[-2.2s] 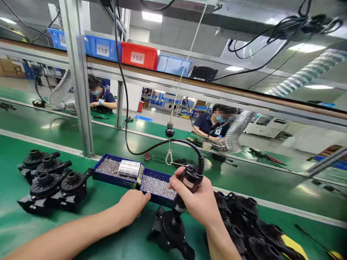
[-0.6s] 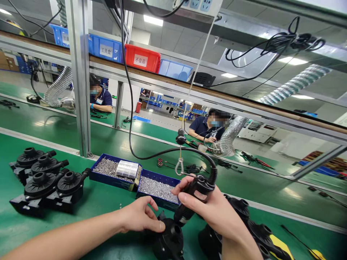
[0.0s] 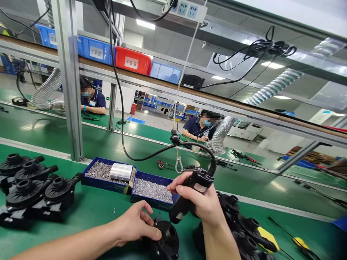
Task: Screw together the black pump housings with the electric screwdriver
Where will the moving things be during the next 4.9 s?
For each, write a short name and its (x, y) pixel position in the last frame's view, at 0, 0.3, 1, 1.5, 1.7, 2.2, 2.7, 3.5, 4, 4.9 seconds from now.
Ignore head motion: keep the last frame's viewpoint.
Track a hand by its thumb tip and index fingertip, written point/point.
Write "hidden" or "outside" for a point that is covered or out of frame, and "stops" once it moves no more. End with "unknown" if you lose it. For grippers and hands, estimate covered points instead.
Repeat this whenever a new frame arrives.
black electric screwdriver: (190, 195) (182, 199) (182, 202) (180, 198) (182, 201) (183, 197) (181, 195) (180, 199) stops
black pump housing: (164, 242) (166, 241) (166, 242) (167, 240) (166, 242) (165, 244) (157, 238) (157, 238) (152, 237) (153, 236)
left hand: (158, 238)/(151, 214) (159, 245)/(153, 218) (160, 244)/(153, 217) (160, 243)/(152, 218) (160, 242)/(152, 219) (159, 242)/(152, 214) (132, 211)/(142, 206) (131, 222)/(140, 216) (147, 232)/(146, 218) (155, 243)/(150, 215)
right hand: (175, 186)/(176, 185) (171, 191)/(172, 188) (173, 208)/(175, 200) (170, 207)/(173, 198) (171, 209)/(175, 200) (179, 209)/(180, 196) (167, 196)/(171, 191) (166, 199)/(169, 195) (161, 194)/(167, 193) (165, 200)/(170, 195)

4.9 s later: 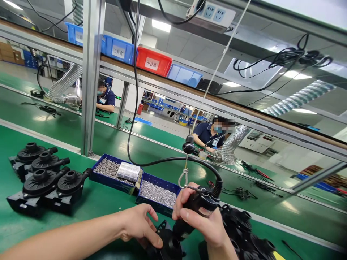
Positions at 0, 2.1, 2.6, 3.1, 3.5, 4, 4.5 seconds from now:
right hand: (181, 208)/(183, 203) (181, 227)/(180, 209) (179, 194)/(181, 194) (179, 192)/(181, 194) (178, 192)/(183, 194) (177, 194)/(182, 194) (177, 195)/(182, 193)

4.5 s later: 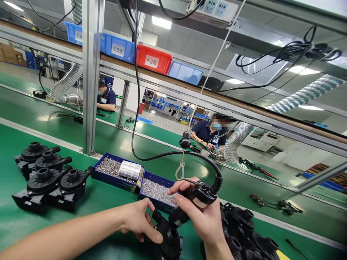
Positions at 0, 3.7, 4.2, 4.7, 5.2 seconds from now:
black electric screwdriver: (192, 202) hidden hidden (301, 239) (321, 247)
black pump housing: (165, 241) hidden hidden hidden (204, 237)
black pump housing: (73, 188) (73, 188) (59, 190) (119, 217) (187, 250)

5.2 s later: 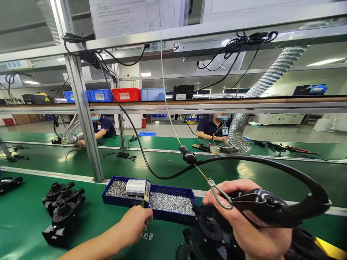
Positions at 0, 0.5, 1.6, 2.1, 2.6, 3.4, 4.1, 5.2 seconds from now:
black electric screwdriver: (258, 211) (210, 198) (197, 203) (195, 207) (198, 210) (188, 199) (171, 201) (169, 199)
black pump housing: (187, 253) (187, 253) outside outside outside (172, 242) (166, 235) (163, 238)
left hand: (140, 228)/(151, 224) (139, 231)/(150, 229) outside/(170, 248) outside/(170, 249) outside/(181, 256) (172, 245)/(163, 224) (178, 251)/(166, 234) (180, 256)/(169, 230)
right hand: (215, 195)/(221, 194) (186, 193)/(191, 193) (175, 199)/(181, 201) (174, 201)/(181, 205) (176, 203)/(184, 206) (174, 190)/(179, 190) (162, 193)/(168, 193) (158, 205)/(165, 200)

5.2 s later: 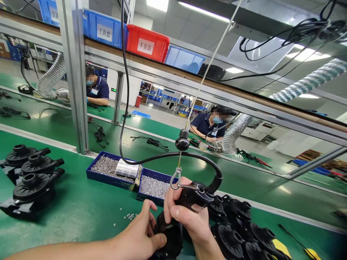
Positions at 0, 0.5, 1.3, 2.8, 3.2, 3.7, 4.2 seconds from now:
black electric screwdriver: (186, 202) (191, 195) (194, 195) (202, 205) (195, 201) (190, 199) (187, 198)
black pump housing: (168, 241) (175, 242) (175, 242) (177, 249) stops
left hand: (169, 243)/(158, 216) (121, 208)/(136, 204) (132, 214)/(137, 205) (163, 242)/(155, 211) (165, 241)/(155, 211) (166, 242)/(155, 211) (165, 243)/(158, 214)
right hand: (172, 208)/(177, 199) (175, 183)/(179, 186) (175, 183)/(181, 189) (190, 191)/(190, 191) (182, 188)/(183, 188) (178, 187)/(181, 186) (187, 193)/(176, 182)

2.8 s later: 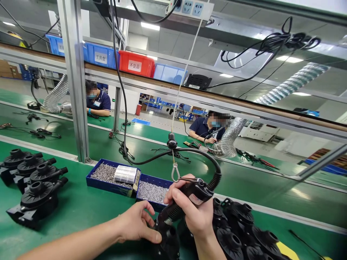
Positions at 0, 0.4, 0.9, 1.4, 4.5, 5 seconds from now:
black electric screwdriver: (186, 200) (181, 198) (178, 197) (174, 196) (179, 201) (181, 201)
right hand: (175, 187)/(177, 189) (169, 185)/(172, 187) (166, 185)/(170, 185) (173, 190)/(166, 182) (194, 197)/(169, 190) (178, 206)/(169, 194)

